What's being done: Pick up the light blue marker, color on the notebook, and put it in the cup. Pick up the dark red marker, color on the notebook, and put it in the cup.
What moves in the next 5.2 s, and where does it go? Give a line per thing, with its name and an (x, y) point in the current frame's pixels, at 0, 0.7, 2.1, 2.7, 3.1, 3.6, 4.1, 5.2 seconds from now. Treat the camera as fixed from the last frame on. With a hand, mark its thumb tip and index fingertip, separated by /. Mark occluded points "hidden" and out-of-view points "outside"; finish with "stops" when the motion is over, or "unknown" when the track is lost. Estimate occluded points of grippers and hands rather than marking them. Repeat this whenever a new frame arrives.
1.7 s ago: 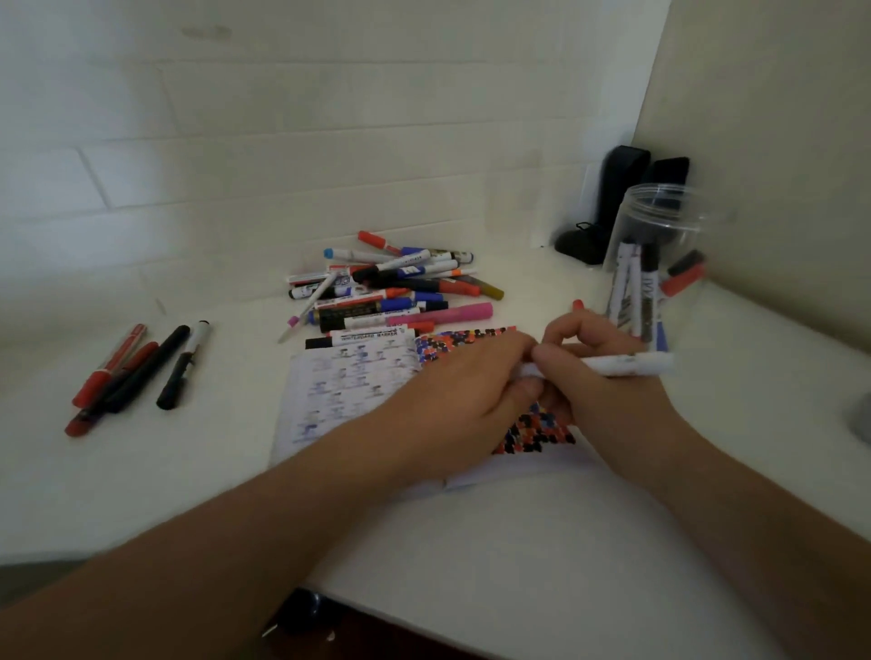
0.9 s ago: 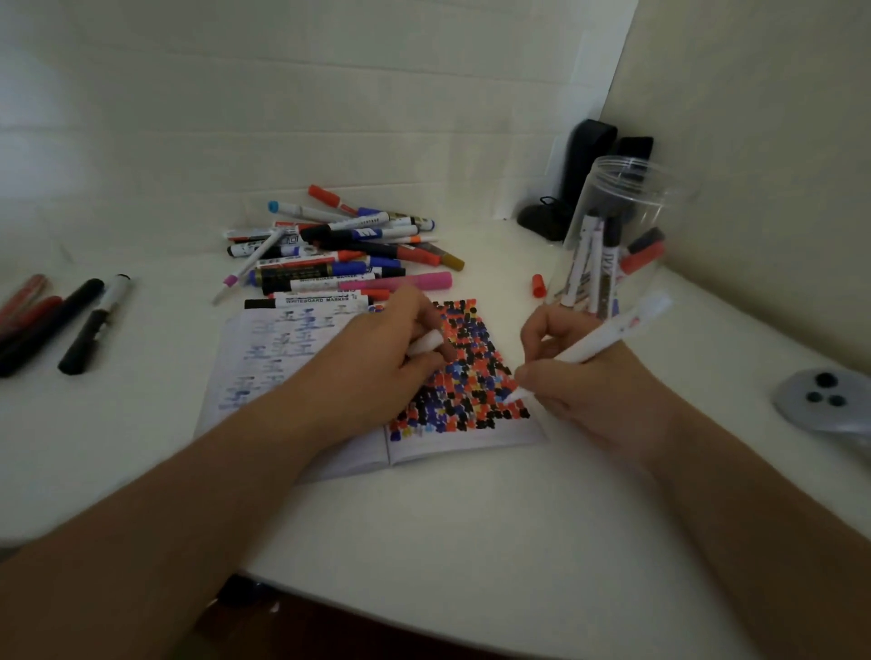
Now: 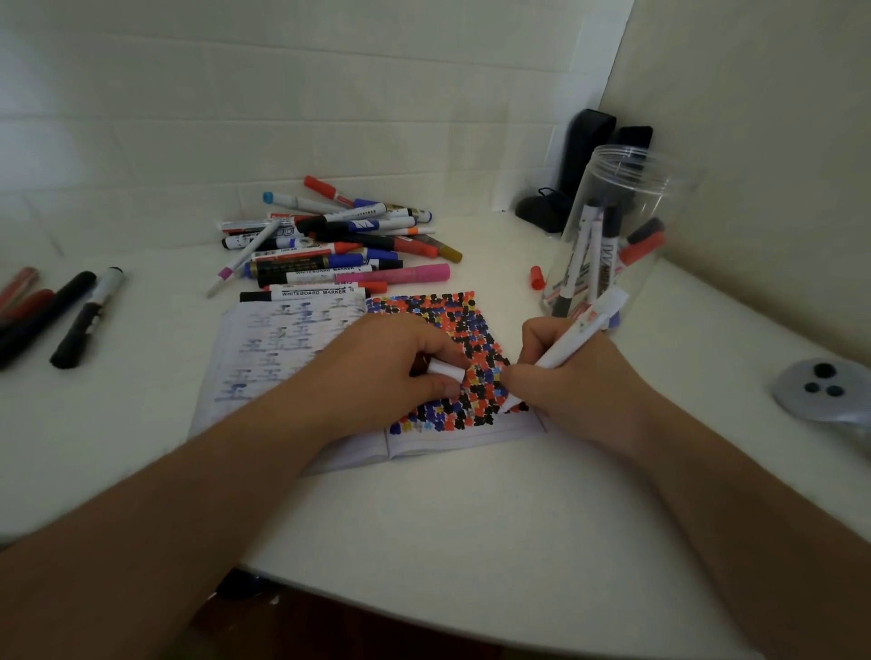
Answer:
white marker: (566, 347) (561, 351) (585, 320) (527, 322) (521, 322) (371, 260) hidden hidden
thin white marker with pink band: (244, 257) (244, 257) (244, 257) (244, 257) (244, 257) (244, 257) (244, 257) (239, 209)
left hand: (462, 382)/(472, 358) (462, 383)/(472, 357) (448, 341)/(467, 341) (452, 337)/(465, 297) (455, 328)/(466, 298) (345, 294)/(345, 290) (110, 317)/(122, 323) (206, 241)/(208, 256)
right hand: (504, 375)/(539, 378) (498, 380)/(538, 382) (528, 304)/(525, 327) (538, 303)/(542, 318) (526, 298)/(546, 319) (448, 370)/(441, 330) (403, 424)/(384, 400) (415, 397)/(399, 373)

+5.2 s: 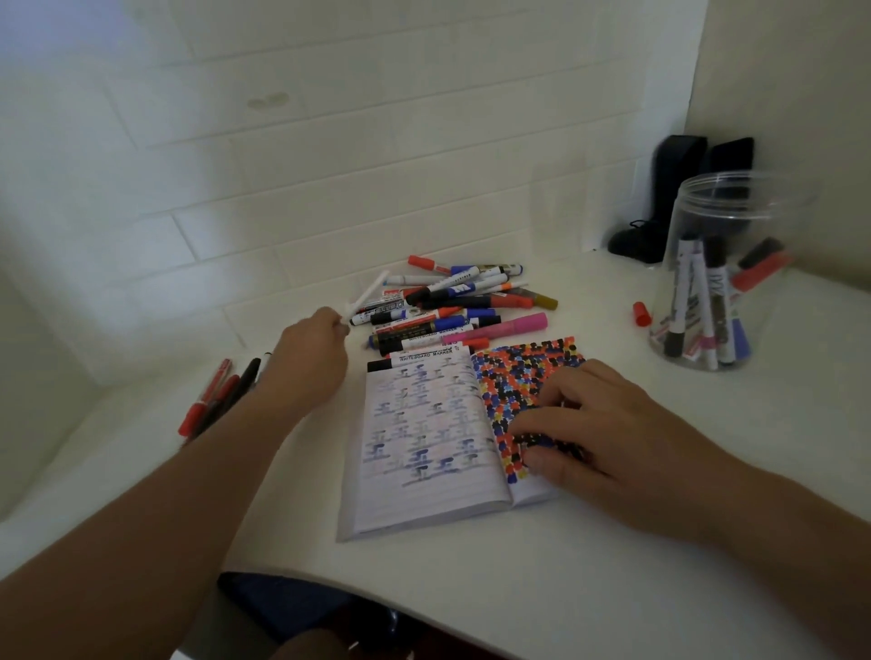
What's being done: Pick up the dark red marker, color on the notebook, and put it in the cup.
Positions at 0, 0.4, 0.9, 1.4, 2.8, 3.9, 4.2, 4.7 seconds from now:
thin white marker with pink band: (363, 295) (569, 399) (580, 410) (722, 299) (671, 406) (672, 400) (666, 400) (605, 393)
left hand: (340, 324)/(342, 335) (549, 397)/(547, 404) (561, 416)/(551, 407) (558, 461)/(560, 412) (563, 463)/(569, 417) (566, 463)/(572, 418) (526, 400)/(549, 363) (532, 416)/(519, 393)
right hand: (528, 447)/(510, 425) (567, 400)/(544, 388) (571, 413)/(560, 404) (743, 302)/(736, 291) (612, 439)/(653, 435) (614, 425)/(656, 428) (598, 410)/(641, 415) (648, 375)/(579, 388)

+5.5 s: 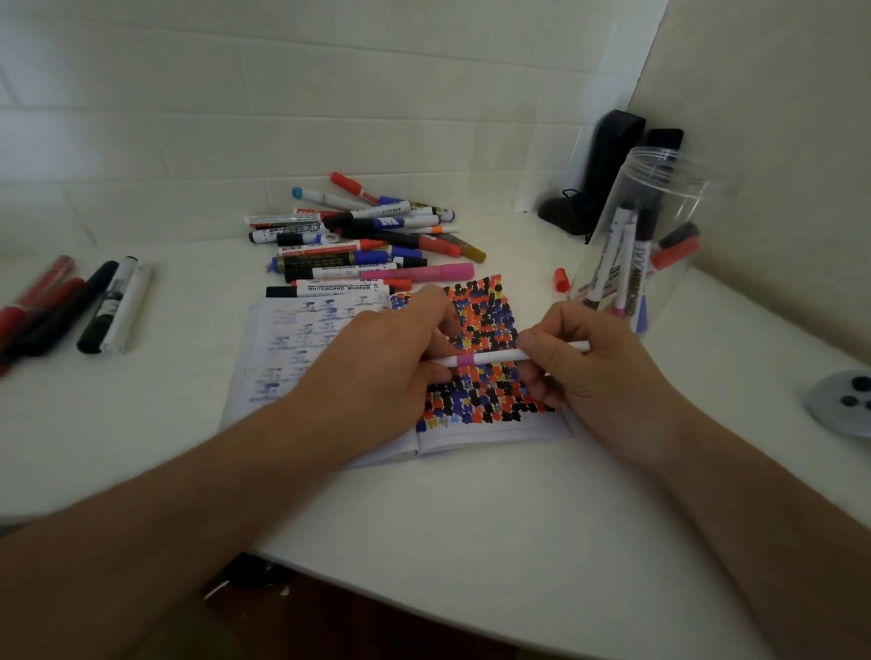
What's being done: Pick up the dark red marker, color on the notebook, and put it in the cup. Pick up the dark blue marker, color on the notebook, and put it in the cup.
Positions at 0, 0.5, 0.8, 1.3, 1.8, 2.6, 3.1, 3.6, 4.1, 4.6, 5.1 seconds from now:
thin white marker with pink band: (510, 355) (421, 250) (169, 219) hidden hidden (160, 297) stops
whiteboard marker with black cap: (325, 288) (325, 288) (325, 288) (325, 288) (336, 239) (547, 335) (627, 331) (596, 350) stops
left hand: (437, 361)/(452, 335) (390, 286)/(402, 267) (175, 273)/(199, 261) (246, 273)/(250, 274) (292, 247)/(305, 230) (504, 344)/(533, 332) (504, 442)/(478, 355) stops
right hand: (522, 336)/(527, 359) (472, 365)/(480, 303) (422, 459)/(391, 392) (431, 473)/(384, 385) (437, 463)/(391, 373) (523, 319)/(493, 305) (545, 355)/(587, 348) (539, 371)/(572, 377) stops

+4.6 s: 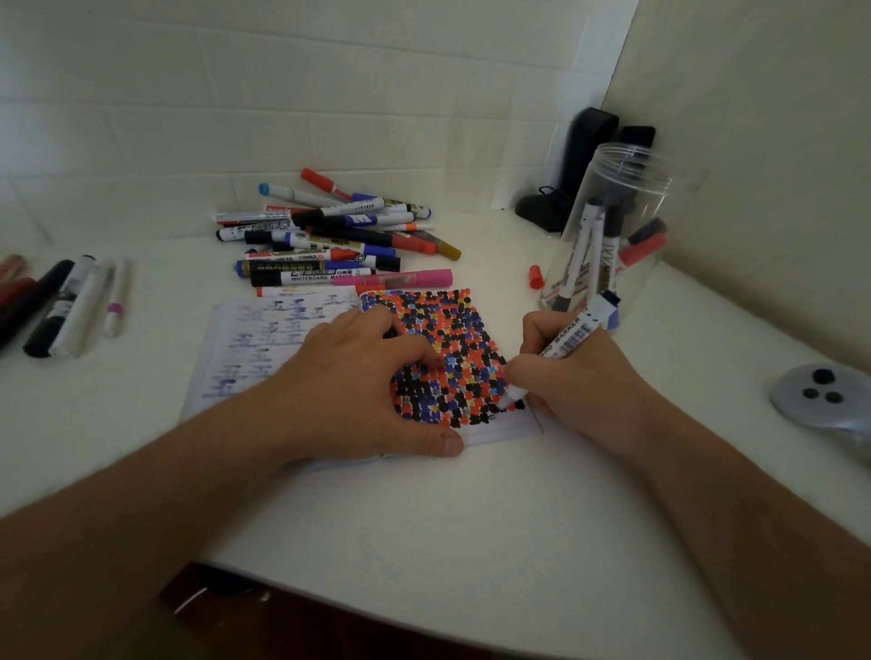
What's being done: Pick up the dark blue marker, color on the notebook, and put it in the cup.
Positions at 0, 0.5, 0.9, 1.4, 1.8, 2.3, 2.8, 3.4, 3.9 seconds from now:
whiteboard marker with black cap: (561, 347) (559, 348) (571, 330) (516, 326) (501, 322) (463, 328) (470, 341) (490, 377) (864, 5)
left hand: (466, 443)/(443, 356) (469, 443)/(443, 356) (469, 428)/(448, 355) (390, 344)/(409, 335) (393, 329)/(408, 317) (391, 358)/(399, 338) (401, 363)/(414, 342) (438, 357)/(437, 340) (427, 336)/(428, 340)
right hand: (507, 369)/(545, 372) (505, 368)/(544, 369) (505, 344)/(537, 353) (515, 326)/(496, 320) (498, 324)/(494, 318) (500, 333)/(480, 334) (489, 344)/(479, 342) (492, 383)/(467, 370) (831, 30)/outside

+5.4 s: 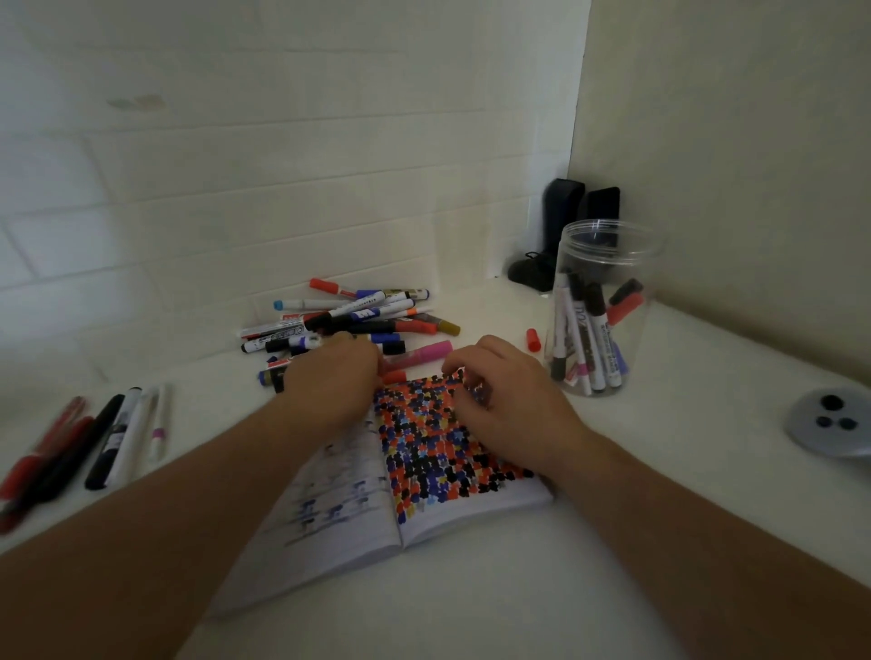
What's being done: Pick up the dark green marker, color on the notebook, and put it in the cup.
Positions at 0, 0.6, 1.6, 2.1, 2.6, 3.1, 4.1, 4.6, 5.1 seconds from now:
white marker with red cap: (381, 380) (437, 368) (441, 434) (548, 357) (560, 423) (555, 426) (556, 425) (556, 425) (521, 364)
left hand: (377, 372)/(372, 368) (435, 367)/(438, 375) (423, 420)/(414, 449) (447, 451)/(438, 439) (446, 454)/(439, 441) (445, 456)/(439, 439) (446, 455)/(439, 440) (447, 454)/(440, 442) (424, 428)/(431, 408)
right hand: (455, 389)/(441, 369) (437, 378)/(419, 346) (410, 446)/(427, 408) (525, 373)/(525, 357) (510, 444)/(542, 447) (513, 447)/(548, 450) (511, 446)/(550, 448) (513, 447)/(553, 448) (480, 360)/(489, 376)

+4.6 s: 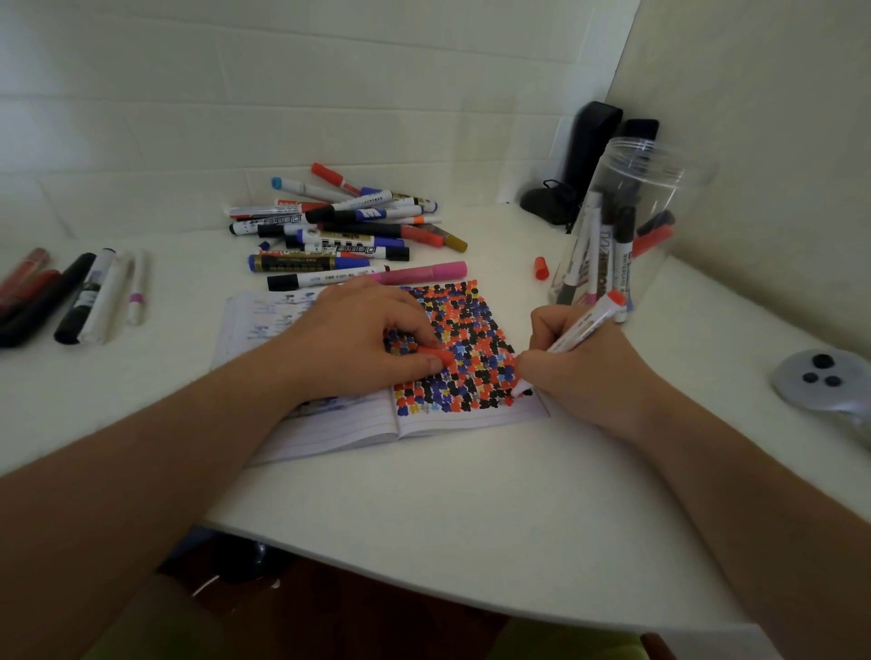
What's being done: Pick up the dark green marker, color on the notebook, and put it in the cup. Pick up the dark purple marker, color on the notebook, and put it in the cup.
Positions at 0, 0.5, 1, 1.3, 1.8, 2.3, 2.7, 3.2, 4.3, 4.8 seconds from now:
white marker with red cap: (569, 342) (558, 266) (512, 298) (481, 306) (455, 297) (488, 277) (770, 68) (646, 234) (636, 264) (636, 264)
pink marker: (412, 275) (412, 275) (412, 275) (412, 275) (412, 275) (412, 275) (412, 275) (412, 275) (432, 273) (514, 286)
left hand: (454, 354)/(442, 347) (429, 330)/(438, 311) (423, 320)/(429, 300) (422, 320)/(430, 302) (400, 301)/(412, 286) (432, 315)/(429, 251) (413, 312)/(427, 290) (412, 314)/(427, 297) (425, 273)/(414, 263) (480, 308)/(503, 274)
right hand: (517, 361)/(560, 365) (509, 259)/(516, 278) (523, 303)/(500, 291) (502, 298)/(487, 300) (467, 288)/(458, 291) (488, 278)/(467, 201) (760, 68)/outside (649, 161)/(667, 199) (468, 293)/(459, 272) (488, 255)/(465, 258)

